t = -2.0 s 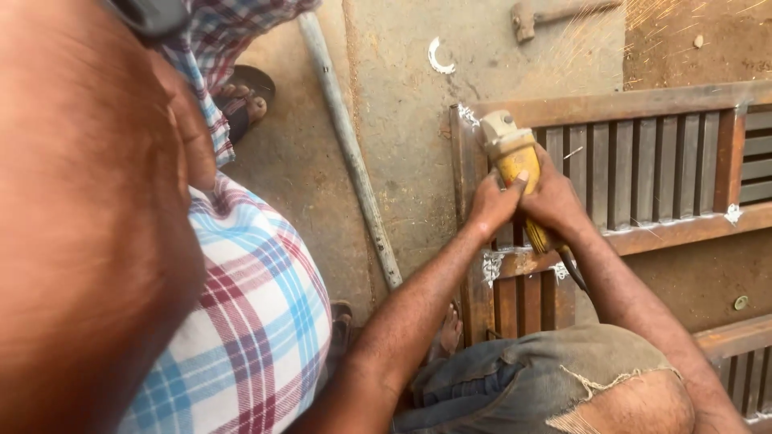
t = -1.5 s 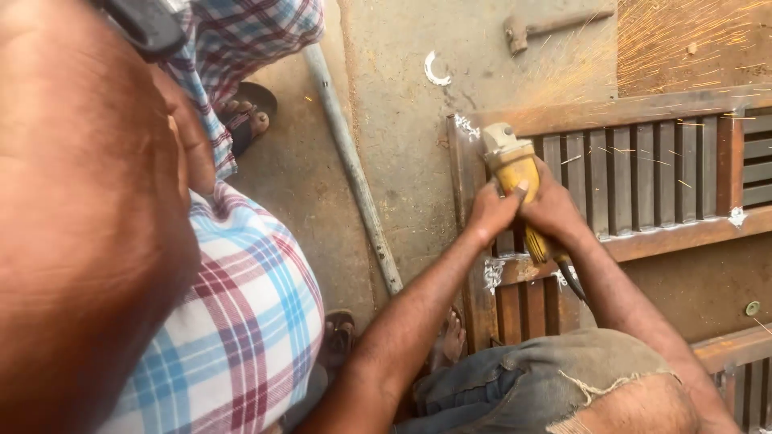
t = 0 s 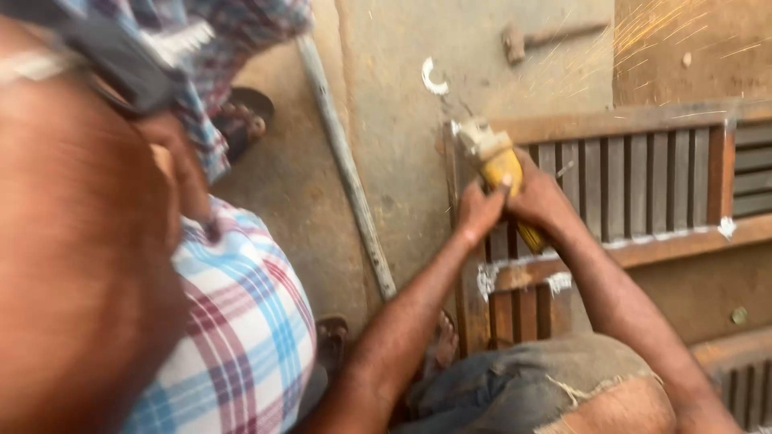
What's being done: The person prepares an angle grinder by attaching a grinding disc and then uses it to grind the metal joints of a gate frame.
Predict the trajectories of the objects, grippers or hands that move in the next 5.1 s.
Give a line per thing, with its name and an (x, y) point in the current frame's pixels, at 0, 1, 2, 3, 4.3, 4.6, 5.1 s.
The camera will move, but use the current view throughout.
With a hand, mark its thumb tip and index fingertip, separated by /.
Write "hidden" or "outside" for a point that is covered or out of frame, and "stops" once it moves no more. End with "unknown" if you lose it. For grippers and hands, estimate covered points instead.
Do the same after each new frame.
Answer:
yellow angle grinder: (503, 175) (511, 174) (579, 79) (512, 129) (511, 135) (506, 138) (503, 148)
left hand: (512, 183)/(500, 178) (514, 177)/(500, 173) outside (509, 132)/(502, 132) (509, 147)/(500, 144) (507, 148)/(497, 147) (508, 149)/(500, 151)
right hand: (497, 199)/(514, 154) (502, 185)/(522, 153) (518, 143)/(533, 122) (502, 145)/(520, 111) (501, 158)/(523, 124) (503, 153)/(524, 119) (498, 156)/(518, 121)

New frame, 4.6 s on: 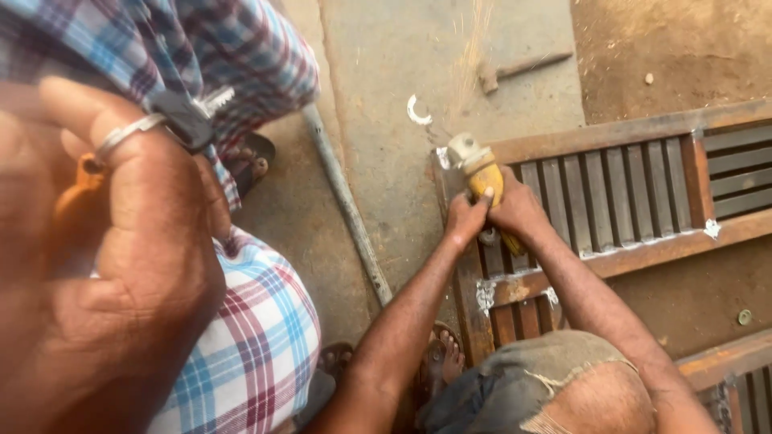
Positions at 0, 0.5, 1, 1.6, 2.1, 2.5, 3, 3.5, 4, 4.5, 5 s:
yellow angle grinder: (486, 186) (484, 195) (486, 193) (484, 197) (486, 199) (487, 203) (490, 204) (489, 193) (484, 195) (488, 203) (481, 195)
left hand: (488, 195)/(480, 194) (489, 196)/(483, 197) (489, 197)/(483, 197) (488, 200)/(483, 202) (488, 204)/(483, 207) (492, 204)/(485, 207) (495, 208)/(489, 210) (495, 207)/(486, 210) (487, 210)/(480, 211) (491, 206)/(483, 212) (483, 201)/(476, 205)
right hand: (484, 200)/(500, 169) (480, 204)/(495, 171) (482, 204)/(495, 175) (477, 206)/(492, 176) (478, 207)/(492, 178) (478, 208)/(490, 179) (481, 215)/(494, 186) (482, 217)/(496, 189) (480, 209)/(495, 181) (480, 211)/(494, 185) (475, 209)/(486, 179)

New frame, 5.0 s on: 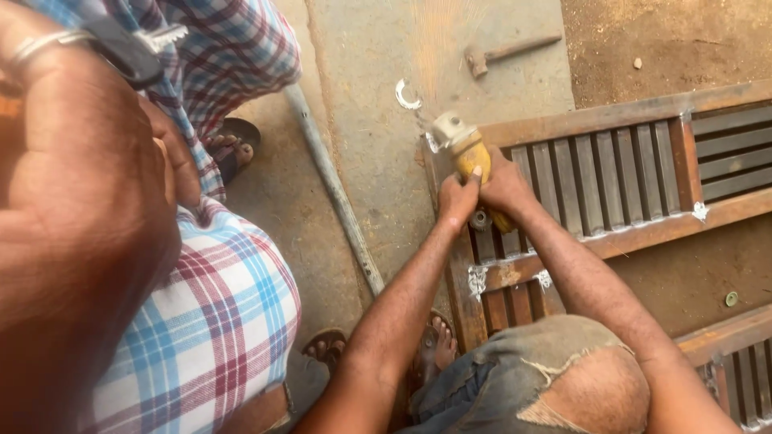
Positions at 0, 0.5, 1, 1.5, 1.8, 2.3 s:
yellow angle grinder: (474, 164) (482, 172) (483, 169) (485, 173) (534, 149) (619, 156)
left hand: (477, 170)/(470, 174) (482, 180)/(477, 182) (490, 178)/(480, 186) (490, 182)/(480, 188) (538, 225)/(510, 186) (528, 271)/(521, 215)
right hand: (468, 178)/(479, 147) (471, 187)/(487, 152) (477, 184)/(491, 157) (478, 184)/(493, 158) (514, 166)/(523, 150) (605, 173)/(604, 157)

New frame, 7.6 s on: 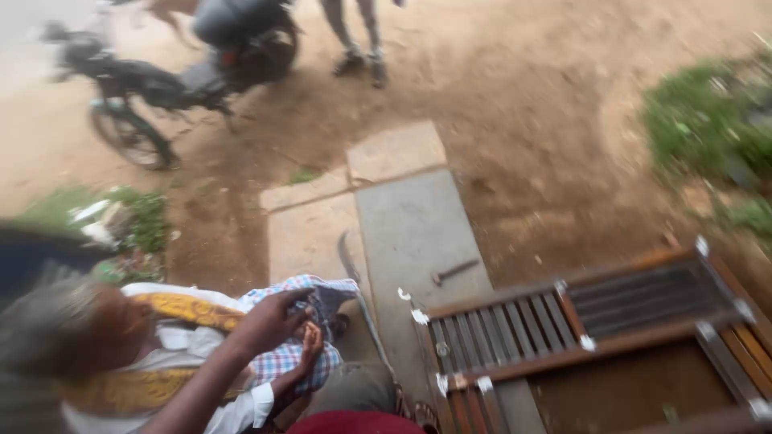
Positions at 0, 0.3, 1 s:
left hand: (311, 310)/(310, 292) (339, 349)/(354, 315) outside/(299, 411)

